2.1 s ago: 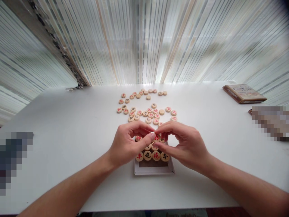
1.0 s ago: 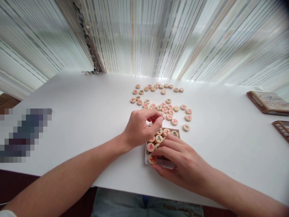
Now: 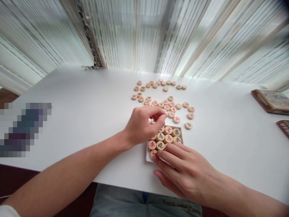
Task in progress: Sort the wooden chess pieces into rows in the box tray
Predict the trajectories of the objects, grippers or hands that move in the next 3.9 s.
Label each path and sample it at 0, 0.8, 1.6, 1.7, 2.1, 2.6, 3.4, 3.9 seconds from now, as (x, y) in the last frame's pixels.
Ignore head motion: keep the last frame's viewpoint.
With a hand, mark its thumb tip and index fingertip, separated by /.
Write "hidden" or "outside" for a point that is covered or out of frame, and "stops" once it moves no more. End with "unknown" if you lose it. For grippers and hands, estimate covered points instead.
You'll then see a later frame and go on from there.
right hand: (156, 168)/(156, 167) (161, 166)/(156, 167) (159, 172)/(155, 169) (159, 173)/(153, 167) (159, 173)/(151, 165) (162, 172)/(161, 178) (157, 177)/(147, 161) (156, 178)/(145, 163)

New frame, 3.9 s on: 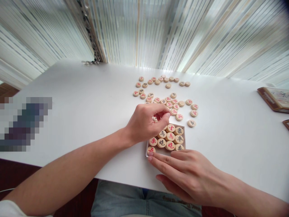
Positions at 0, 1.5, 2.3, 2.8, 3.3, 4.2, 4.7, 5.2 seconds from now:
round wooden chess piece with red 兵: (194, 113) (194, 113) (194, 113) (195, 112) (197, 106) (188, 120) (186, 121) (185, 120)
left hand: (168, 114)/(170, 120) (167, 114)/(170, 120) (159, 103)/(160, 107) (160, 104)/(160, 108) (164, 107)/(165, 112) (193, 126)/(188, 120) (184, 123)/(189, 122) (183, 121)/(191, 119)
right hand: (158, 176)/(147, 160) (163, 174)/(157, 164) (204, 103)/(200, 106) (195, 116)/(190, 112) (195, 106)/(189, 104) (189, 119)/(188, 120) (183, 127)/(185, 124) (187, 119)/(185, 120)

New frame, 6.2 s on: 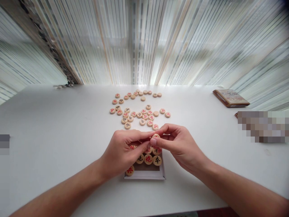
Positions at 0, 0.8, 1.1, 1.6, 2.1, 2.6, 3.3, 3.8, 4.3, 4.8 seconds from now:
round wooden chess piece with red 兵: (155, 140) (153, 135) (155, 139) (156, 140) (153, 138) (153, 137) (151, 134) (153, 135) (152, 133) (153, 137)
left hand: (153, 143)/(161, 132) (155, 142)/(156, 127) (153, 144)/(161, 132) (152, 148)/(164, 134) (155, 146)/(153, 139) (149, 140)/(155, 136) (153, 142)/(153, 129) (149, 138)/(152, 134) (150, 137)/(151, 131) (152, 144)/(156, 132)
right hand: (149, 148)/(155, 138) (150, 144)/(150, 130) (150, 151)/(155, 139) (152, 149)/(157, 140) (152, 143)/(153, 137) (152, 144)/(154, 136) (152, 142)/(148, 130) (152, 139)/(149, 132) (152, 144)/(152, 133) (149, 146)/(152, 141)

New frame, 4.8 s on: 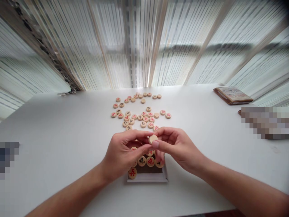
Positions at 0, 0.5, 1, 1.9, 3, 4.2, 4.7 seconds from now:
round wooden chess piece with red 兵: (153, 140) (155, 144) (154, 143) (151, 139) (152, 140) (151, 145) (145, 162)
left hand: (153, 146)/(156, 135) (156, 152)/(159, 141) (155, 149)/(157, 139) (154, 142)/(153, 137) (153, 139)/(155, 135) (159, 146)/(158, 150) (136, 127)/(142, 134)
right hand: (150, 150)/(152, 143) (153, 142)/(155, 150) (151, 155)/(153, 146) (156, 140)/(147, 139) (152, 145)/(150, 136) (152, 147)/(150, 142) (146, 164)/(142, 163)

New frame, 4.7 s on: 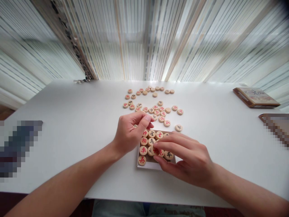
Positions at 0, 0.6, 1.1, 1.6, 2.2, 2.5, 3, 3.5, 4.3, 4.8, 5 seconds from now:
round wooden chess piece with red 兵: (158, 150) (143, 162) (142, 161) stops
left hand: (150, 116)/(154, 124) (150, 118)/(154, 127) (150, 118)/(155, 127) (150, 118)/(154, 127) (143, 112)/(148, 119) (142, 110)/(146, 117) (144, 112)/(147, 119) (142, 111)/(144, 112) (137, 109)/(140, 110) stops
right hand: (158, 152)/(155, 150) (146, 166)/(142, 166) (147, 164)/(141, 165) (146, 163)/(142, 165) (180, 116)/(178, 120) (186, 105)/(184, 108) (183, 115)/(180, 116) (179, 127)/(176, 124) (170, 117)/(163, 116) (163, 122)/(155, 121) (159, 122)/(152, 117)

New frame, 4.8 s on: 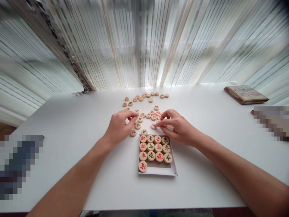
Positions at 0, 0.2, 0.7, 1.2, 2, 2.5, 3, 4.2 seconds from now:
round wooden chess piece with black 卒: (154, 126) (153, 126) (158, 127) (164, 123) (159, 133) (159, 133) (159, 130) (162, 132)
left hand: (136, 117)/(139, 118) (135, 116)/(139, 117) (135, 116)/(139, 117) (145, 121)/(147, 119) (161, 135)/(163, 132) (164, 137)/(164, 132) (163, 137)/(161, 124) (165, 138)/(164, 129)
right hand: (161, 126)/(153, 126) (157, 127)/(150, 123) (157, 129)/(158, 127) (161, 124)/(162, 121) (159, 135)/(156, 125) (159, 135)/(156, 127) (160, 135)/(157, 124) (160, 143)/(157, 131)

